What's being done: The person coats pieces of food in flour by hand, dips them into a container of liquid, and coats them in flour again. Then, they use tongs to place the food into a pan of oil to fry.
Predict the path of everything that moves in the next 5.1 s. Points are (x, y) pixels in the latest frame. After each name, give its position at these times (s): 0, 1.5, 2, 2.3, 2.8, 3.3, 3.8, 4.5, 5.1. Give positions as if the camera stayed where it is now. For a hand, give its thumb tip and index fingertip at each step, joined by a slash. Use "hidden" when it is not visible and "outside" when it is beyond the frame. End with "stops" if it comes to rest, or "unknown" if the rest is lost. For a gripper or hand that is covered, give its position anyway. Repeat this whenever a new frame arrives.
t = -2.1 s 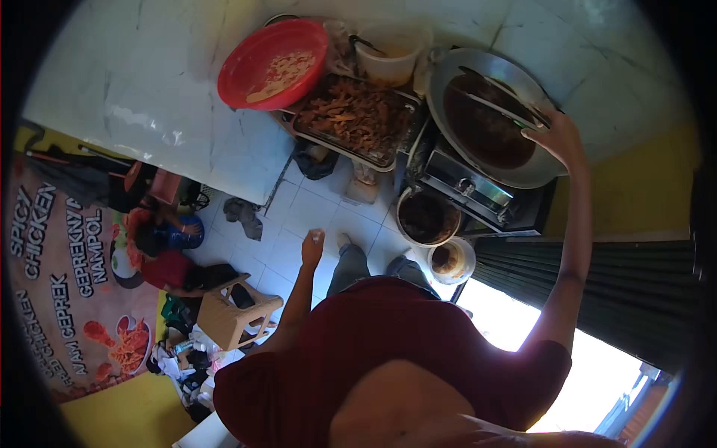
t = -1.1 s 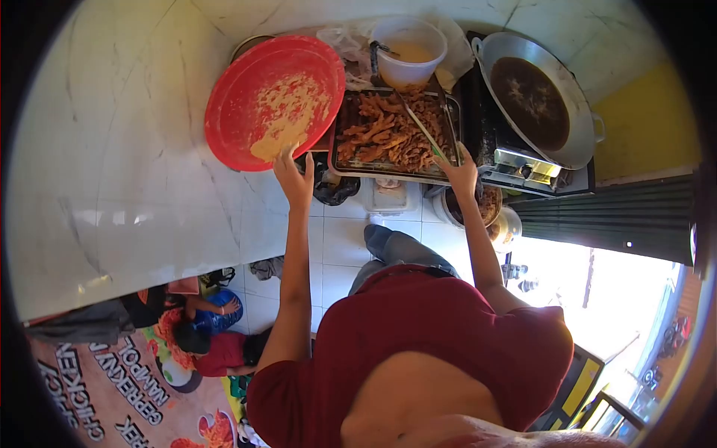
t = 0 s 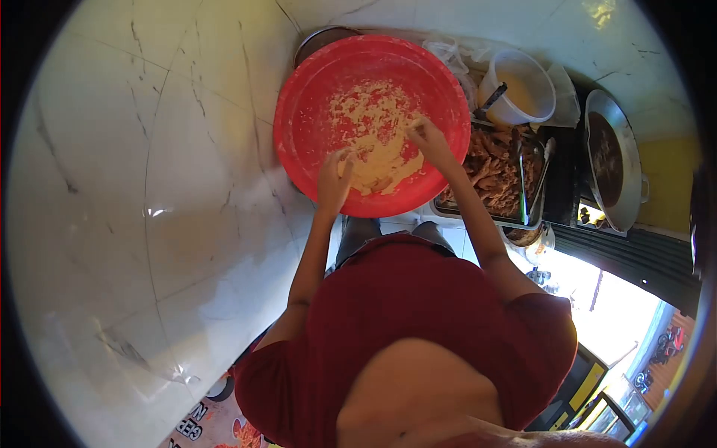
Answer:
left hand: (352, 157)/(349, 150) (320, 150)/(317, 146) stops
right hand: (410, 130)/(412, 128) (372, 151)/(376, 146) (363, 176)/(372, 173) (359, 153)/(363, 152) (360, 162)/(362, 153) (364, 182)/(372, 170) (364, 166)/(363, 161) (379, 164)/(383, 158) (388, 160)/(389, 155)

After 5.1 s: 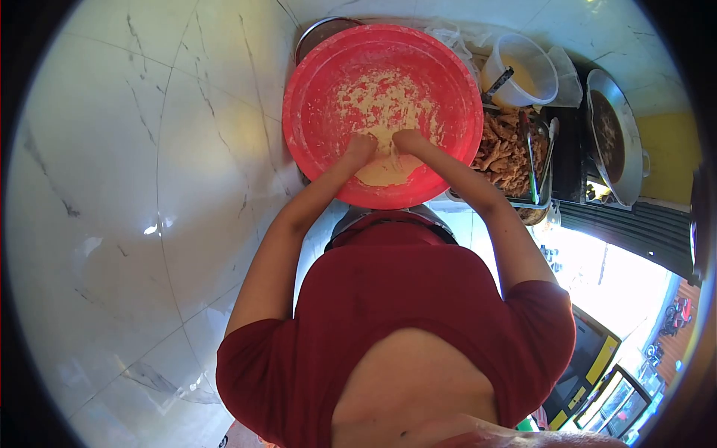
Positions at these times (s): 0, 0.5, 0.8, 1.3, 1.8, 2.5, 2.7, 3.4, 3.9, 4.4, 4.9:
left hand: (379, 156)/(372, 148) (384, 165)/(378, 159) (346, 147)/(340, 139) (343, 148)/(336, 142) stops
right hand: (400, 149)/(400, 144) (399, 150)/(401, 141) (393, 161)/(389, 153) (390, 157)/(393, 153) (380, 182)/(384, 173) (361, 153)/(367, 149) (360, 162)/(368, 148) (394, 164)/(386, 159) (370, 168)/(383, 157) (390, 145)/(383, 140) (367, 178)/(372, 168)

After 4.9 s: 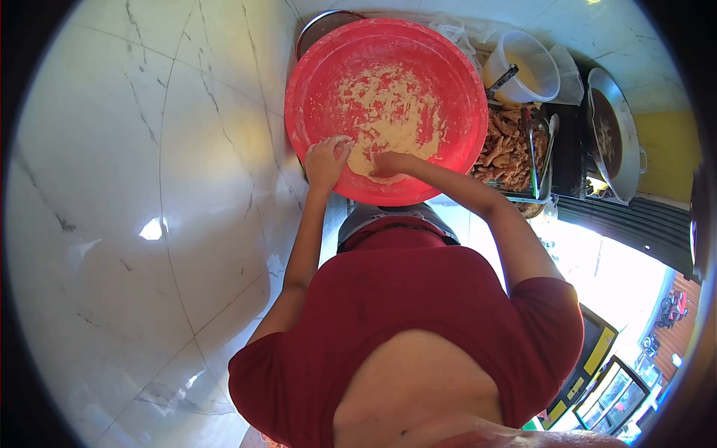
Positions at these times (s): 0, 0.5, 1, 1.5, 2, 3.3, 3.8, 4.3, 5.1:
left hand: (352, 146)/(345, 141) (385, 160)/(370, 140) (394, 162)/(390, 151) (399, 164)/(389, 164) (393, 155)/(375, 140) (408, 159)/(400, 164) (404, 170)/(393, 157) (387, 151)/(383, 148) (405, 181)/(385, 183)
right hand: (371, 174)/(374, 164) (432, 126)/(433, 120) (444, 130)/(445, 120) (442, 129)/(444, 119) (442, 128)/(444, 120) (441, 129)/(442, 122) stops

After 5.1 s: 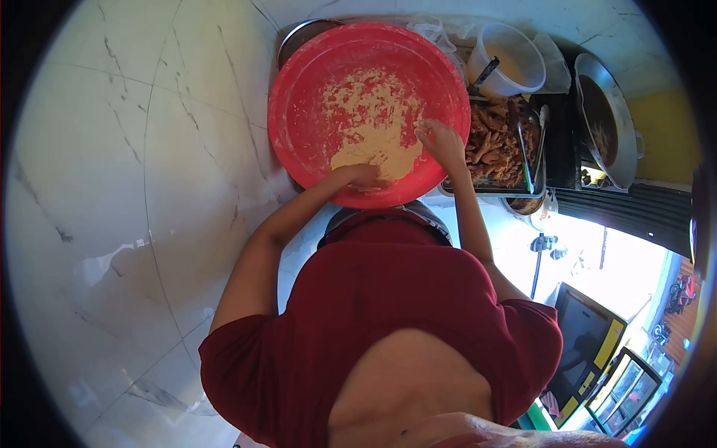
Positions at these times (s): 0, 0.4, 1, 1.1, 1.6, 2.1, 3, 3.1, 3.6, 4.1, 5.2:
bunch of flour-coated food strips: hidden hidden (377, 155) (373, 155) (352, 134) (342, 135) hidden hidden hidden hidden hidden
left hand: (391, 183)/(372, 187) (365, 150)/(367, 139) (362, 173)/(360, 158) (359, 175)/(354, 160) (354, 148)/(351, 140) (324, 151)/(316, 135) (326, 151)/(315, 138) (325, 151)/(314, 138) (327, 153)/(317, 138) (325, 151)/(316, 138) (330, 152)/(322, 141)
right hand: (420, 133)/(421, 125) (418, 133)/(421, 125) (398, 153)/(390, 144) (393, 155)/(384, 147) (352, 145)/(356, 149) (351, 136)/(345, 134) (362, 147)/(362, 145) (365, 141)/(364, 134) (355, 149)/(354, 144) (337, 156)/(335, 156) (360, 156)/(361, 148)

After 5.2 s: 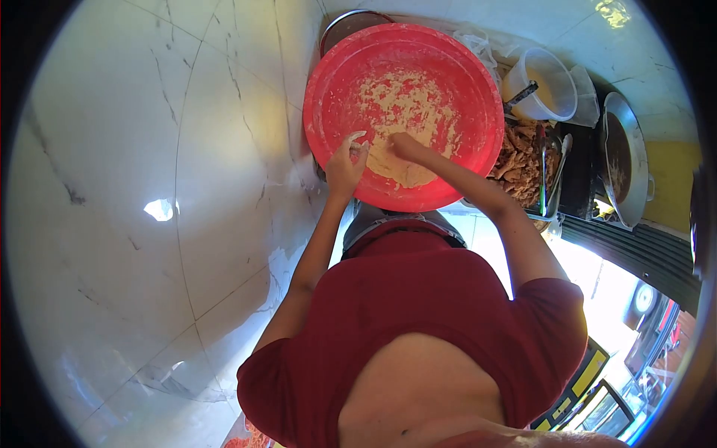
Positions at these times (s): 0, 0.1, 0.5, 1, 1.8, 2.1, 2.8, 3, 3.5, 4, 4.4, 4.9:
bunch of flour-coated food strips: hidden hidden hidden hidden (381, 167) (387, 132) (401, 131) (403, 129) stops
left hand: (367, 146)/(361, 134) (368, 146)/(361, 134) (367, 147)/(361, 135) (367, 147)/(361, 136) (367, 144)/(361, 133) (377, 137)/(377, 129) (402, 139)/(404, 132) (406, 140)/(406, 136) (399, 137)/(402, 134) (402, 135)/(407, 128) (402, 140)/(407, 137) (404, 144)/(408, 139)
right hand: (388, 154)/(390, 147) (382, 163)/(383, 153) (417, 129)/(419, 126) (377, 154)/(374, 152) (388, 176)/(385, 175) (398, 142)/(388, 129) (408, 133)/(400, 126) (407, 129)/(399, 127) (408, 123)/(398, 121) (410, 124)/(402, 120) (409, 124)/(402, 120) (408, 129)/(402, 129)

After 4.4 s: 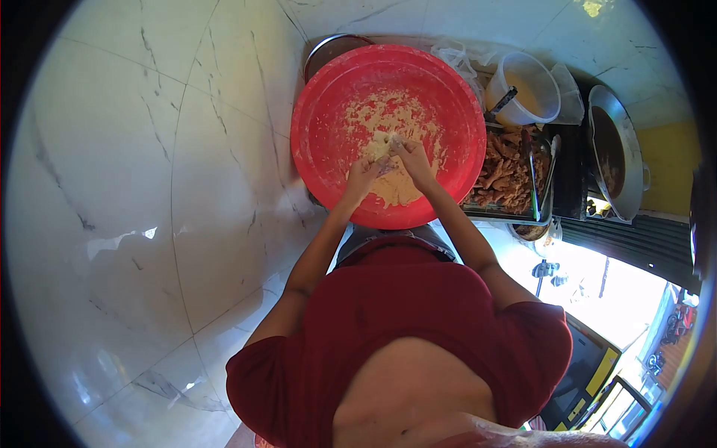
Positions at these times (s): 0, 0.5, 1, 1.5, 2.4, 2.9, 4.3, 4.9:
bunch of flour-coated food strips: (382, 146) (385, 145) (379, 151) (375, 153) (370, 153) (404, 153) hidden hidden
left hand: (384, 160)/(390, 156) (386, 164)/(390, 158) (381, 170)/(383, 164) (351, 171)/(347, 159) (365, 165)/(361, 156) (403, 158)/(407, 153) (332, 155)/(328, 145) (335, 159)/(333, 148)
right hand: (389, 144)/(383, 141) (389, 148)/(384, 149) (385, 148)/(377, 148) (376, 152)/(374, 150) (377, 160)/(367, 147) (417, 141)/(411, 132) (395, 150)/(395, 143) (405, 201)/(412, 192)

